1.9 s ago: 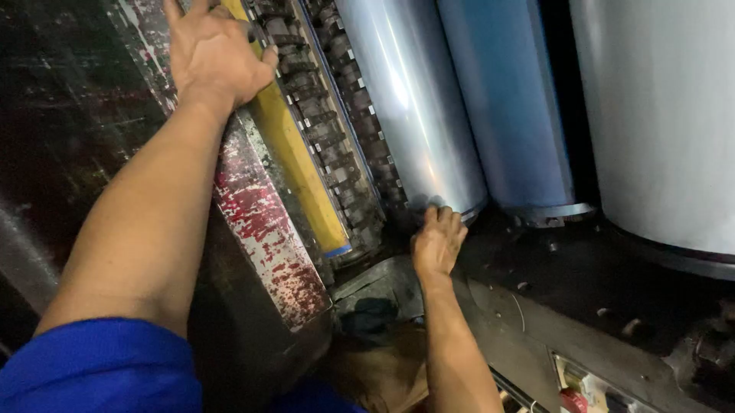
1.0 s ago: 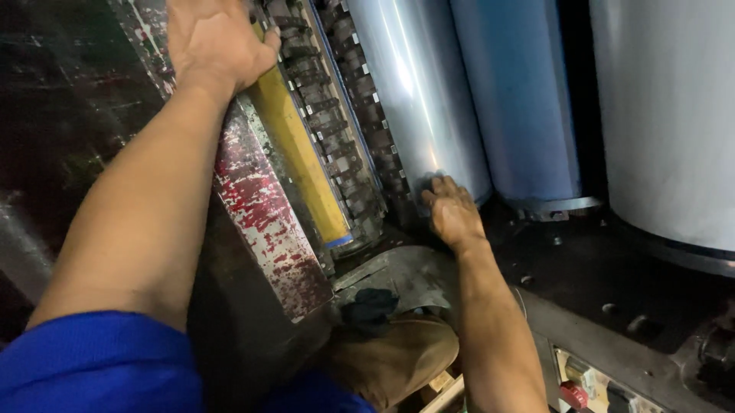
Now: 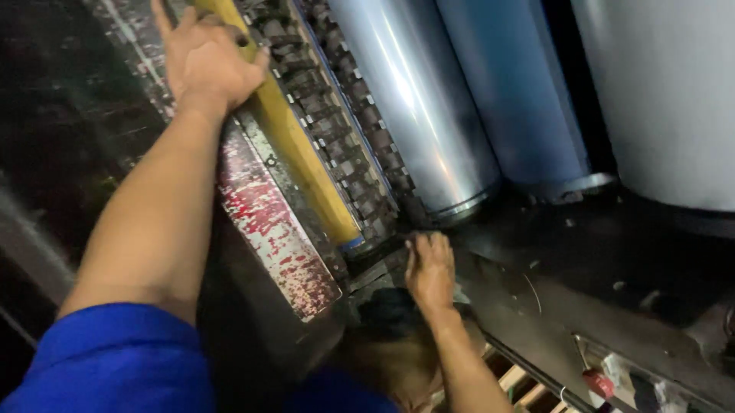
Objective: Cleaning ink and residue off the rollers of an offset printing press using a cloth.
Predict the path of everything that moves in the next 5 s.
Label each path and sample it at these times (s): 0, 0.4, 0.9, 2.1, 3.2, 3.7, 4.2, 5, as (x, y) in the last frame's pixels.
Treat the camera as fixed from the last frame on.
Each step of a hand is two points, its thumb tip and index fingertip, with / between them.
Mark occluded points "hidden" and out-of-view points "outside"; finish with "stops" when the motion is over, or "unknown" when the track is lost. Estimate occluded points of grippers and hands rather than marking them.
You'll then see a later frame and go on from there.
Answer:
small ink-stained cleaning cloth: (416, 239) (437, 268) (427, 267) (435, 264) (428, 220) (426, 222) (423, 218) (427, 216)
left hand: (266, 52)/(235, 37) (265, 54)/(236, 35) (265, 57)/(238, 40) (246, 58)/(213, 35) (260, 58)/(229, 45) stops
right hand: (411, 245)/(414, 240) (434, 276)/(435, 274) (427, 275)/(431, 267) (432, 262)/(434, 267) (419, 224)/(421, 227) (422, 222)/(420, 226) (419, 215)/(417, 221) (424, 214)/(419, 219)

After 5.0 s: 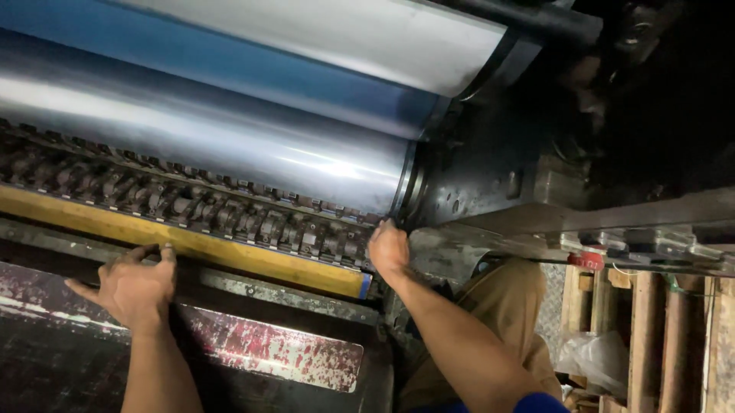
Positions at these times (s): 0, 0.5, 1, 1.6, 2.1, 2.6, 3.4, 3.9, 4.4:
small ink-stained cleaning cloth: (384, 223) (379, 218) (374, 222) (371, 221) (377, 222) (373, 225) (373, 224) (371, 226) (363, 232)

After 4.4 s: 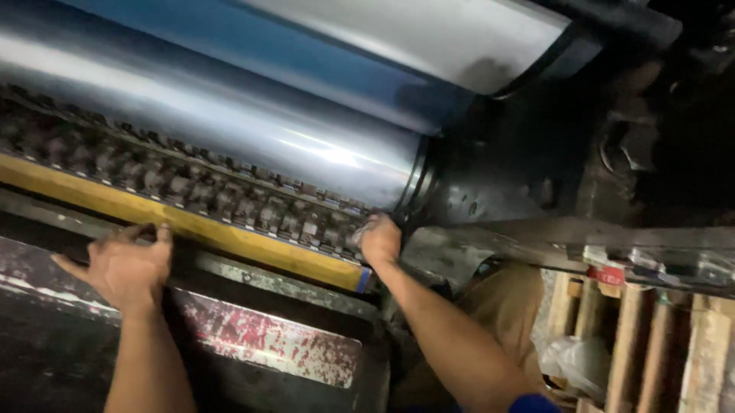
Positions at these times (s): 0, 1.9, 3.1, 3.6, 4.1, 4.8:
small ink-stained cleaning cloth: (365, 228) (362, 198) (374, 198) (365, 195) (356, 195) (347, 197)
right hand: (374, 219)/(375, 224) (375, 211)/(367, 198) (386, 206)/(378, 195) (378, 204)/(377, 197) (369, 202)/(366, 195) (363, 205)/(359, 197)

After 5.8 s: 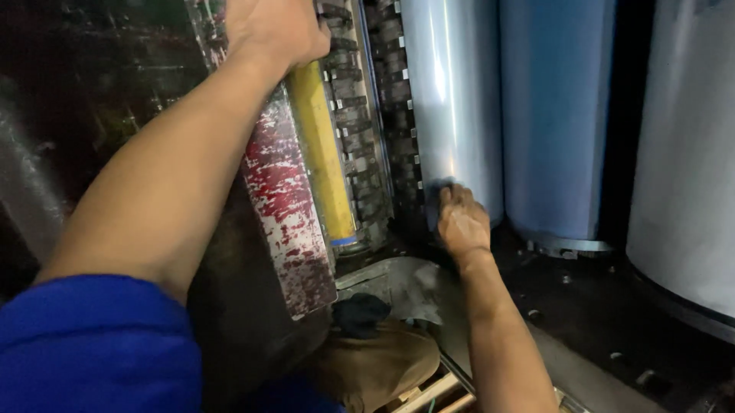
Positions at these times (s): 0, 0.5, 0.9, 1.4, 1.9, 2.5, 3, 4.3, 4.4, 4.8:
small ink-stained cleaning cloth: (444, 189) (446, 183) (440, 185) (444, 172) (443, 197) (442, 215) (443, 217) (449, 254) stops
right hand: (446, 206)/(445, 196) (448, 202)/(447, 189) (444, 206)/(441, 189) (445, 188)/(444, 181) (450, 210)/(449, 203) (447, 230)/(444, 214) (442, 231)/(443, 227) (451, 253)/(444, 258) (450, 252)/(443, 257) (446, 249)/(439, 254)

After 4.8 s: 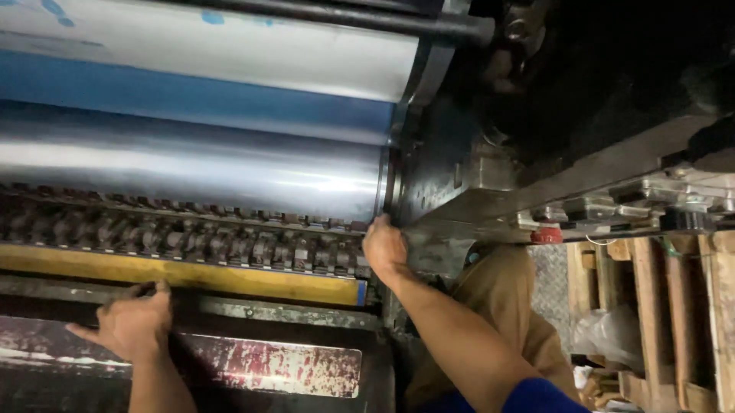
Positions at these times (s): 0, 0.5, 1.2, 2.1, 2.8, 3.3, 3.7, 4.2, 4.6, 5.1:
right hand: (374, 224)/(380, 229) (371, 221)/(375, 227) (368, 214)/(365, 226) (368, 214)/(364, 223) (368, 215)/(360, 231) (364, 216)/(358, 236) (368, 210)/(358, 218) (368, 218)/(362, 227) (370, 208)/(361, 217) (371, 214)/(365, 226)

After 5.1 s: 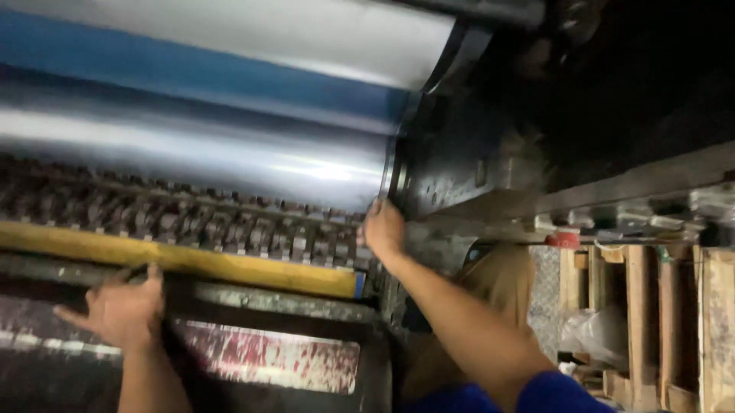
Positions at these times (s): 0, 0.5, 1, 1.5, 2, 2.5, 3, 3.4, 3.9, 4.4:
small ink-stained cleaning cloth: (374, 206) (375, 229) (367, 233) (371, 231) (371, 230) (361, 235) (369, 230) (372, 231) (371, 231) (361, 233)
left hand: (150, 269)/(128, 286) (144, 280)/(130, 292) (144, 283)/(131, 289) (145, 282)/(130, 290) (142, 282)/(128, 293) (144, 284)/(130, 292) (145, 281)/(129, 288) stops
right hand: (370, 209)/(363, 221) (371, 232)/(379, 234) (368, 228)/(372, 236) (370, 226)/(373, 234) (370, 228)/(376, 234) (364, 226)/(365, 234) (367, 228)/(372, 236) (367, 228)/(371, 238) (367, 226)/(369, 234) (362, 226)/(358, 234)

